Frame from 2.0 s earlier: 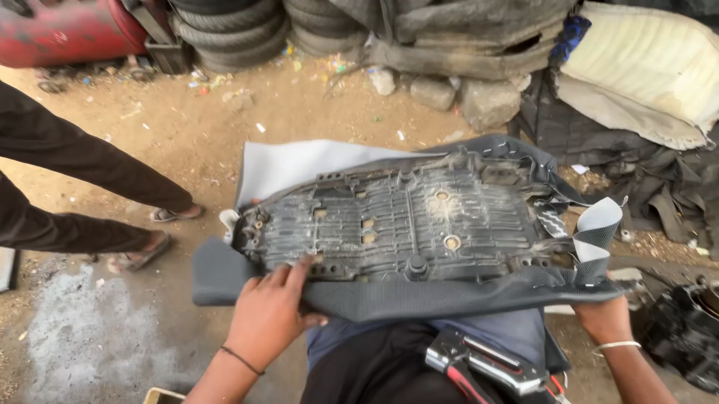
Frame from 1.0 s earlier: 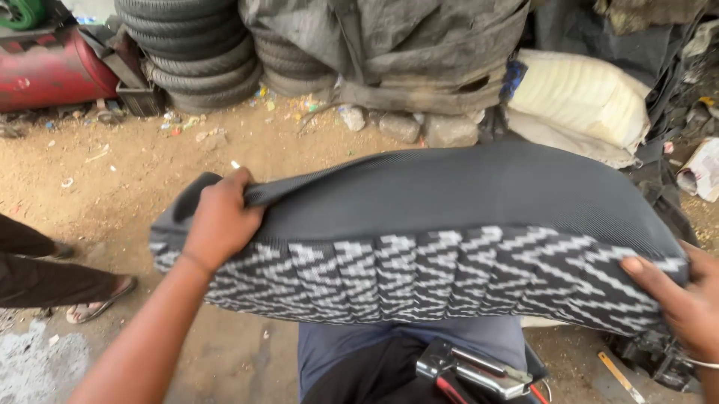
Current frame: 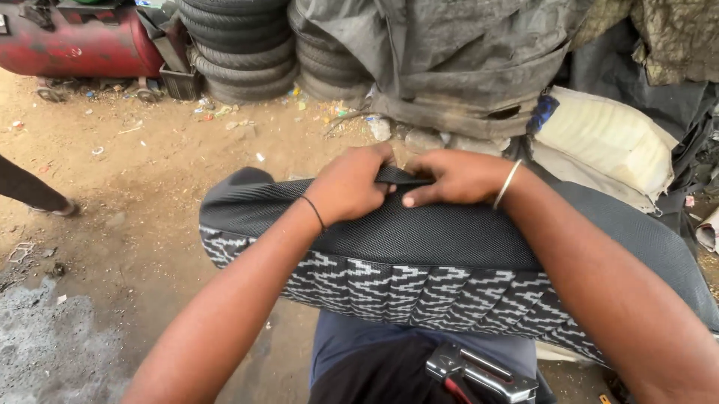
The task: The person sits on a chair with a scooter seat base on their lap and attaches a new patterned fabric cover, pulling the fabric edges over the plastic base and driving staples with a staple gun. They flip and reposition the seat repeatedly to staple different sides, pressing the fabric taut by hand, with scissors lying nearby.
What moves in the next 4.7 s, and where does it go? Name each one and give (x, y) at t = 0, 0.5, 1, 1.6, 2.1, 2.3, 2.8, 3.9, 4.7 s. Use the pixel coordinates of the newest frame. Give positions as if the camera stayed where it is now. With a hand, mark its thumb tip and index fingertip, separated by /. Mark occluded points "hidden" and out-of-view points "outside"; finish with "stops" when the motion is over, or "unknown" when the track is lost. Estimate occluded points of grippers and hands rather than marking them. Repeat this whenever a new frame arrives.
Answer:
scooter seat with zigzag-patterned cover: (449, 258) (454, 253) (458, 241) (461, 233) (455, 235) (448, 233) (446, 237) (483, 111) (544, 110)
left hand: (389, 188)/(385, 171) (404, 180)/(380, 179) (384, 153)/(374, 149) (438, 310)/(438, 267) (405, 313)/(391, 264) (341, 270)/(304, 230) (339, 267)/(303, 232) (252, 43)/(310, 16) (376, 94)/(409, 51)
right hand: (409, 208)/(412, 190) (426, 168)/(433, 144) (419, 150)/(434, 147) (412, 143)/(434, 140) (413, 146)/(436, 139) (411, 147)/(433, 142) (416, 148)/(437, 142) (657, 53)/(626, 64) (672, 119)/(661, 97)

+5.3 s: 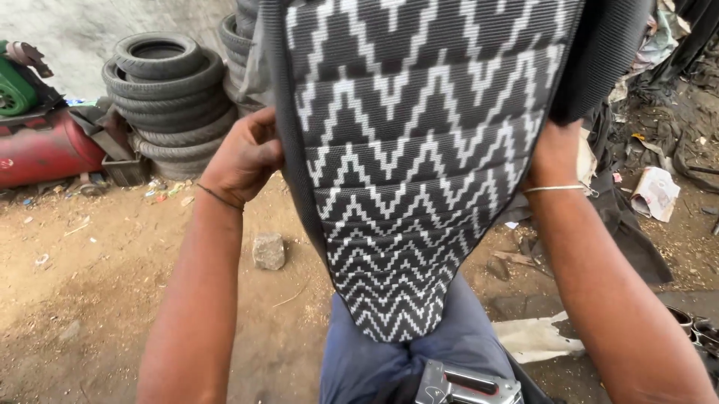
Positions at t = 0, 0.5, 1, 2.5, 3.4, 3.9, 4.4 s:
scooter seat with zigzag-patterned cover: (416, 123) (441, 128) (442, 123) (381, 265) (391, 269) (376, 261) (365, 262)
chrome staple gun with red handle: (466, 387) (466, 387) (466, 387) hidden hidden hidden outside
left hand: (280, 143)/(301, 108) (292, 124)/(316, 136) (281, 110)/(306, 121) (375, 364)/(371, 336) outside/(362, 380) (383, 360)/(358, 356) (389, 355)/(367, 355)
right hand: (536, 89)/(529, 73) (531, 96)/(511, 100) (514, 84)/(497, 87) (400, 377)/(391, 346) (407, 394)/(405, 366) outside/(435, 379) outside

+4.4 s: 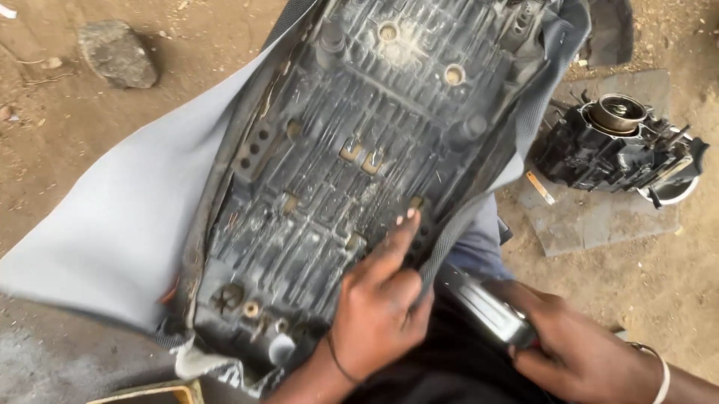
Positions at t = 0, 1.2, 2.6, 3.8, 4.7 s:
scooter seat with zigzag-patterned cover: (365, 151) (372, 155) (344, 144) (345, 145) (360, 184)
chrome staple gun with red handle: (489, 309) (445, 281) (453, 259) (434, 219) (517, 278)
left hand: (424, 286)/(398, 295) (428, 280)/(414, 297) (419, 288)/(406, 308) (418, 284)/(400, 303) (366, 314)/(358, 314)
right hand: (520, 358)/(486, 291) (455, 306)/(470, 293) (476, 265)/(465, 239) (467, 239)/(474, 236) (553, 328)/(533, 280)

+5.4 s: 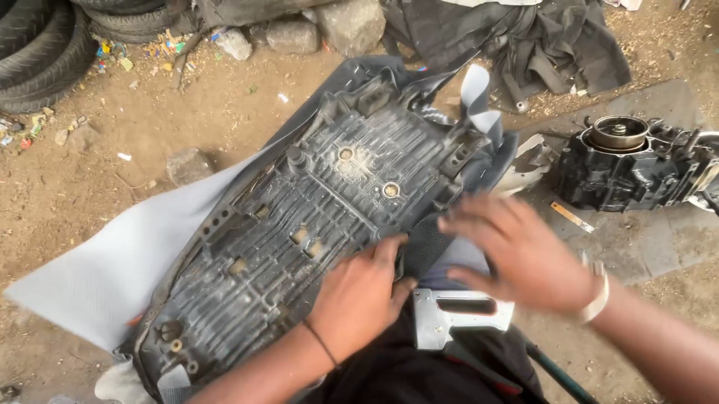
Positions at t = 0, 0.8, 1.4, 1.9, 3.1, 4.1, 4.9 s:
scooter seat with zigzag-patterned cover: (315, 224) (296, 205) (306, 233) (321, 230) (311, 231) (309, 220) (305, 227)
chrome staple gun with red handle: (458, 318) (458, 318) (453, 306) (458, 268) (473, 267) (429, 255) (452, 259)
left hand: (412, 287)/(395, 249) (412, 249)/(399, 244) (426, 240)/(423, 236) (425, 239)/(424, 233) (415, 240)/(411, 238) (410, 250)/(404, 247) (404, 269)/(394, 268)
right hand: (452, 281)/(442, 229) (428, 231)/(429, 223) (439, 333)/(439, 284) (473, 287)/(462, 241) (482, 289)/(480, 261) (445, 256)/(442, 237) (472, 262)/(471, 245)

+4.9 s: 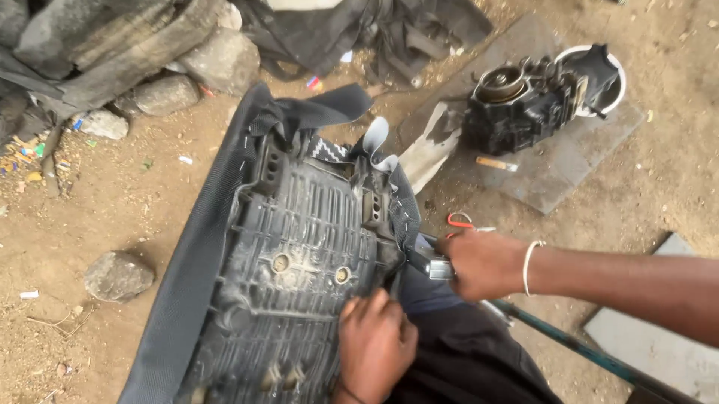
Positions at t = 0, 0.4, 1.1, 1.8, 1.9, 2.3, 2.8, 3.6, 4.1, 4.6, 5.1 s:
scooter seat with zigzag-patterned cover: (286, 331) (288, 317) (295, 343) (318, 313) (310, 319) (277, 322) (273, 320) (298, 349) (302, 339) (283, 378) (294, 368)
chrome staple gun with red handle: (436, 268) (428, 268) (452, 242) (426, 252) (429, 253) (522, 318) (448, 325) (446, 306) (469, 317) (490, 372) (486, 372)
left hand: (403, 317)/(393, 322) (403, 314)/(392, 314) (411, 313)/(398, 324) (433, 320)/(424, 319) (427, 314)/(418, 316) (409, 286)/(390, 297) (380, 277)/(371, 292) (426, 283)/(410, 270) (421, 271)/(409, 261) outside/(454, 333) (477, 391)/(443, 359)
right hand: (458, 275)/(449, 256) (451, 281)/(437, 259) (475, 258)/(469, 229) (452, 257)/(451, 240) (454, 273)/(467, 242) (551, 345)/(510, 299) (450, 343)/(443, 304) (452, 337)/(458, 300) (489, 349)/(449, 291) (524, 302)/(481, 292) (497, 296)/(474, 293)

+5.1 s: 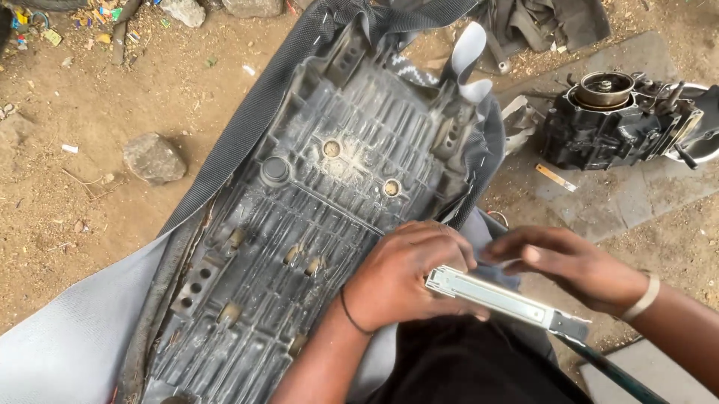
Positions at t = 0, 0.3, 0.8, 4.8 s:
left hand: (483, 317)/(459, 276) (485, 312)/(465, 271) (483, 300)/(460, 263) unknown
right hand: (524, 257)/(494, 257) (571, 306)/(557, 306) (578, 282)/(579, 304) (462, 250)/(460, 242)

